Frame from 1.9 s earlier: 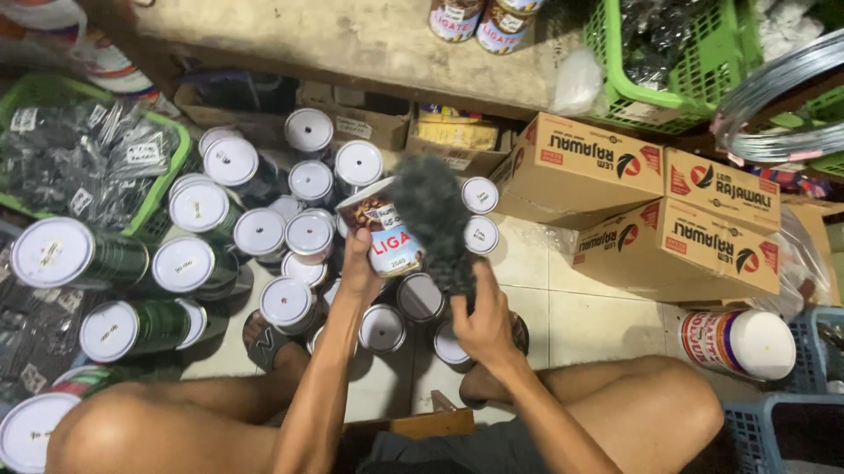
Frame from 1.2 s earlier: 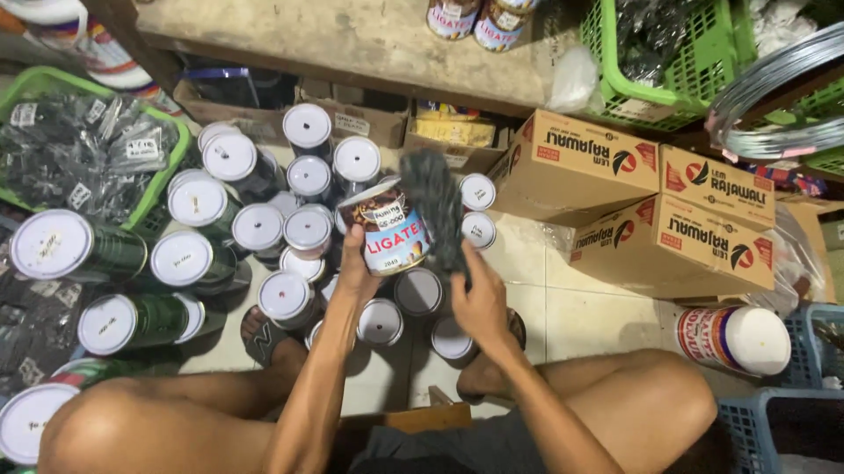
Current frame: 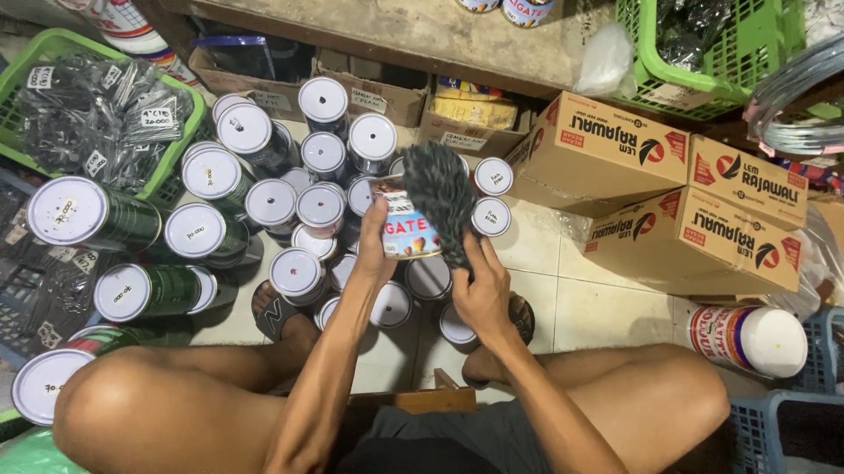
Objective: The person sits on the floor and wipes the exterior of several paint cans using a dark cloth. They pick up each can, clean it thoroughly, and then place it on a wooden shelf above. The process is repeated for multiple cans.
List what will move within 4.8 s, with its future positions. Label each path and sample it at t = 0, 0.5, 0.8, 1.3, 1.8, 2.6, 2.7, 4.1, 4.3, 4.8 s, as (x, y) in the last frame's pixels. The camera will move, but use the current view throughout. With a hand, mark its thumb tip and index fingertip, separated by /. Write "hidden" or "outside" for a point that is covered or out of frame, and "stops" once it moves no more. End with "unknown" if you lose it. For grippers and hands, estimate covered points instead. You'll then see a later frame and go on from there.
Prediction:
dark feather duster with green handle: (443, 204) (450, 203) (463, 201) (441, 211) (447, 210) (460, 201) (466, 195) (380, 205) (412, 172) (487, 131)
Ligatex paint can with yellow dot on lid: (405, 221) (401, 213) (397, 209) (392, 208) (395, 197) (405, 203) (410, 200) (330, 213) (342, 206) (349, 200)
left hand: (385, 198)/(402, 195) (381, 206)/(388, 180) (361, 196)/(388, 182) (368, 202)/(396, 184) (361, 200)/(395, 182) (360, 203)/(402, 185) (362, 199)/(408, 185) (367, 238)/(312, 167) (365, 244)/(319, 170) (376, 236)/(315, 162)
right hand: (466, 267)/(461, 229) (465, 267)/(462, 229) (477, 275)/(476, 229) (472, 279)/(464, 240) (462, 278)/(469, 235) (460, 256)/(455, 234) (471, 253)/(462, 229) (422, 255)/(414, 230) (437, 224)/(434, 194) (498, 183)/(503, 148)

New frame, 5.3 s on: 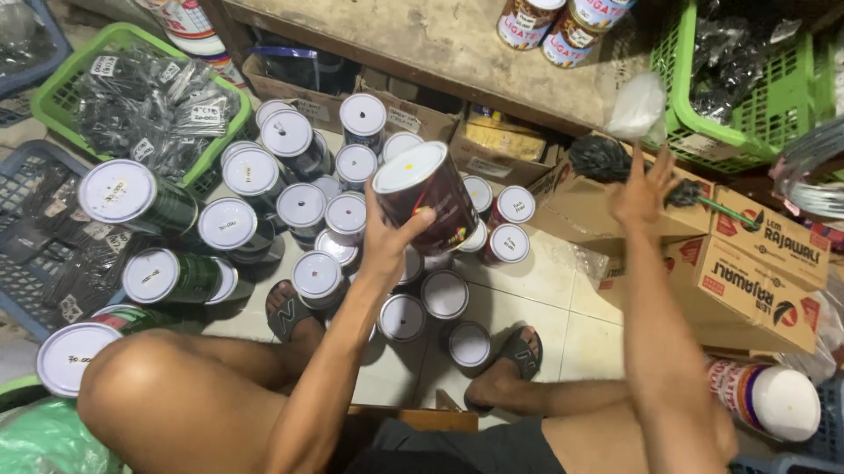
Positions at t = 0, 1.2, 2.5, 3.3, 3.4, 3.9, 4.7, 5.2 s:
Ligatex paint can with yellow dot on lid: (425, 198) (533, 96) (564, 57) (566, 57) (573, 52) (582, 47) stops
Ligatex paint can with green dot on lid: hidden hidden (682, 35) (619, 60) (616, 62) (614, 60) (641, 34) (645, 33)
left hand: (439, 215)/(391, 165) (511, 126)/(514, 75) (555, 92)/(546, 40) (551, 93)/(540, 33) (556, 86)/(547, 23) (600, 31)/outside (597, 21)/outside (574, 75)/(560, 0)
right hand: (620, 185)/(638, 144) (529, 131)/(557, 88) (709, 17)/(757, 46) (592, 74)/(652, 49) (591, 82)/(651, 61) (586, 85)/(637, 71) (583, 52)/(614, 24) (609, 61)/(670, 35)

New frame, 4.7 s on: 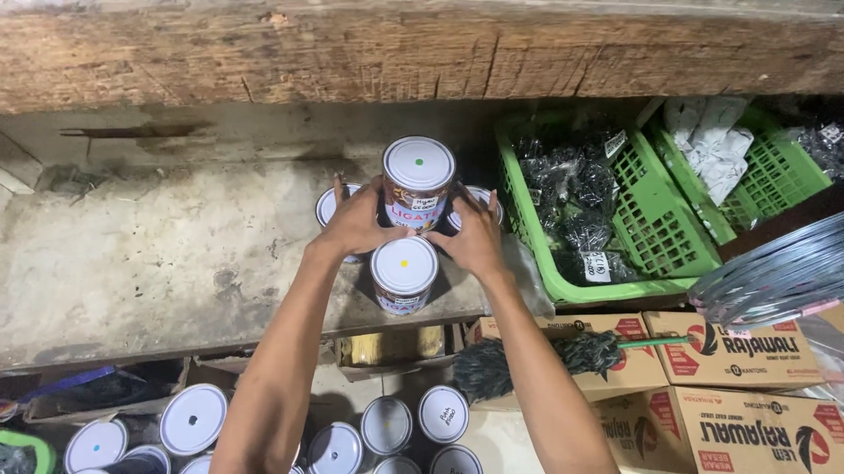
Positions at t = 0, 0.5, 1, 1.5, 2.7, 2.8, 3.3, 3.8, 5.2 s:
dark feather duster with green handle: (551, 358) (551, 358) (551, 358) (551, 358) (551, 358) (551, 358) (551, 358) (552, 363) (464, 433)
Ligatex paint can with yellow dot on lid: (404, 275) (404, 275) (401, 281) (399, 282) (450, 286) (455, 291) (472, 297) (456, 393) (456, 393)
Ligatex paint can with yellow dot on lid: (397, 466) (397, 466) (397, 466) (397, 466) (397, 466) (397, 466) (397, 466) (397, 466) outside
Ligatex paint can with green dot on lid: (475, 204) (472, 219) (466, 227) (466, 227) (466, 227) (466, 227) (466, 227) hidden hidden
whitish plastic bag: (530, 279) (530, 279) (550, 311) (580, 213) (586, 247) stops
left hand: (414, 232)/(391, 186) (413, 302)/(358, 235) (416, 314)/(369, 255) (415, 312)/(367, 255) (460, 318)/(425, 252) (439, 325)/(419, 263) (448, 336)/(440, 293) outside outside
right hand: (426, 239)/(444, 203) (454, 247)/(503, 200) (495, 292)/(497, 258) (588, 220)/(577, 184) (456, 307)/(483, 257) (463, 311)/(490, 260) (485, 313)/(518, 272) (604, 409)/(591, 367) outside

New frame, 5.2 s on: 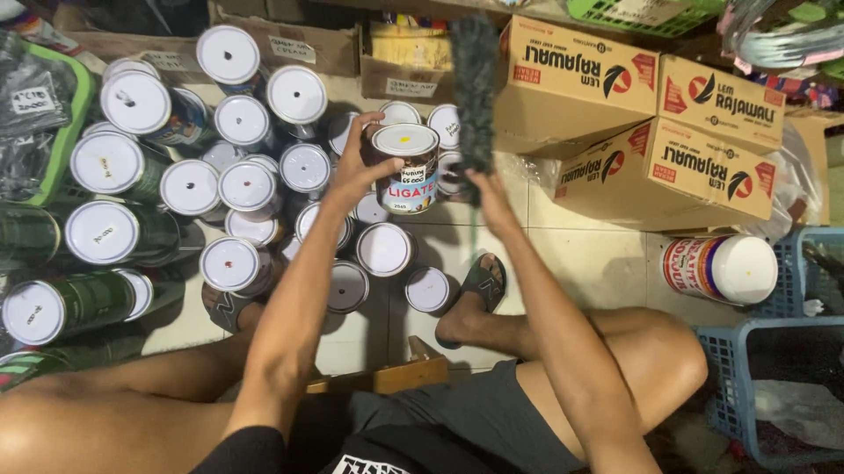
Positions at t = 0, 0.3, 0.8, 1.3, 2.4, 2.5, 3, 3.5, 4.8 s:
dark feather duster with green handle: (475, 112) (353, 91) (331, 187) (381, 156) (344, 184) (344, 176) (424, 168) (405, 201) (383, 225)
Ligatex paint can with yellow dot on lid: (406, 169) (340, 188) (290, 193) (316, 181) (303, 193) (303, 187) (358, 217) (339, 215) (366, 193)
left hand: (402, 163)/(379, 117) (276, 143)/(331, 150) (211, 164)/(270, 147) (224, 156)/(296, 135) (227, 153)/(290, 136) (229, 155)/(289, 142) (322, 206)/(329, 167) (308, 225)/(289, 153) (386, 241)/(330, 160)
right hand: (465, 168)/(468, 161) (397, 183)/(409, 141) (384, 256)/(379, 212) (417, 243)/(415, 193) (395, 259)/(392, 214) (398, 252)/(397, 210) (421, 210)/(434, 198) (414, 241)/(413, 203) (435, 252)/(404, 218)

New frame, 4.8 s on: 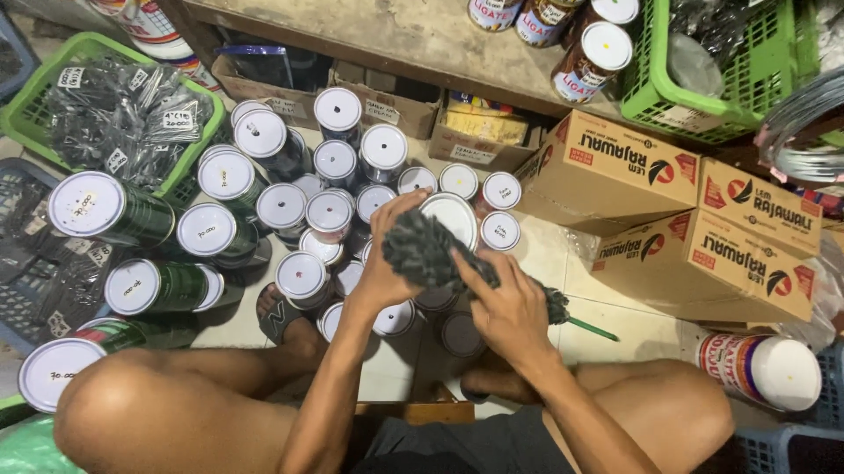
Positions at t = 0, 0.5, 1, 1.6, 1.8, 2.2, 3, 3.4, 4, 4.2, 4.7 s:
dark feather duster with green handle: (448, 261) (448, 247) (455, 255) (465, 217) (464, 232) (502, 190) (654, 137) stops
Ligatex paint can with yellow dot on lid: (442, 230) (445, 237) (416, 229) (412, 255) (404, 244) (414, 239) (519, 100) (625, 27) (630, 28) stops
Ligatex paint can with green dot on lid: (607, 11) (607, 11) (607, 11) (607, 11) (607, 11) (607, 11) (607, 11) (607, 11) (598, 18) (604, 6) outside
left hand: (454, 272)/(425, 199) (451, 272)/(422, 204) (390, 243)/(386, 191) (356, 232)/(400, 207) (354, 214)/(409, 198) (356, 215)/(426, 207) (512, 91)/(498, 59) (633, 56)/outside (625, 68)/outside (624, 66)/outside (629, 60)/outside
right hand: (487, 293)/(467, 258) (485, 273)/(468, 244) (478, 274)/(471, 257) (488, 256)/(482, 227) (484, 275)/(477, 242) (526, 227)/(518, 190) (636, 95)/(634, 85) (612, 63)/(661, 17) (597, 37)/(604, 1) (588, 12)/(609, 5) outside

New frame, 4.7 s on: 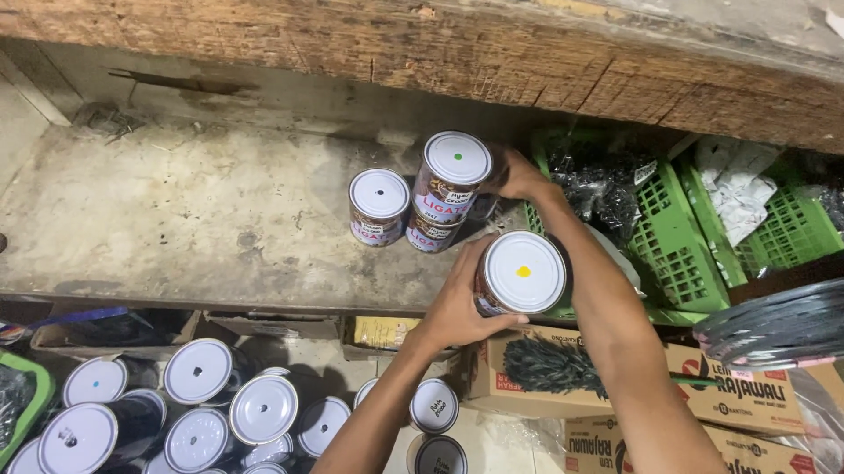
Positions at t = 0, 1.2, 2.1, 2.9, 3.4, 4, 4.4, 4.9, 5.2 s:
dark feather duster with green handle: (567, 367) (567, 367) (567, 367) (567, 367) (567, 367) (567, 367) (612, 367) (556, 390) outside
Ligatex paint can with yellow dot on lid: hidden hidden (495, 296) (500, 256) (490, 247) (487, 245) (488, 252) stops
Ligatex paint can with yellow dot on lid: (518, 276) (525, 261) (524, 243) (525, 202) (518, 195) (514, 193) (514, 200) stops
left hand: (529, 322)/(501, 237) (537, 305)/(497, 227) (508, 301)/(486, 233) (514, 250)/(481, 204) (480, 262)/(442, 230) (447, 232)/(415, 175) (445, 293)/(422, 236) outside/(372, 461) outside
right hand: (460, 195)/(469, 150) (563, 153)/(543, 138) (507, 293)/(535, 257) (514, 242)/(539, 221) (493, 256)/(535, 233) (477, 241)/(516, 216) (548, 354)/(540, 326) (581, 431)/(572, 384) outside/(482, 473)

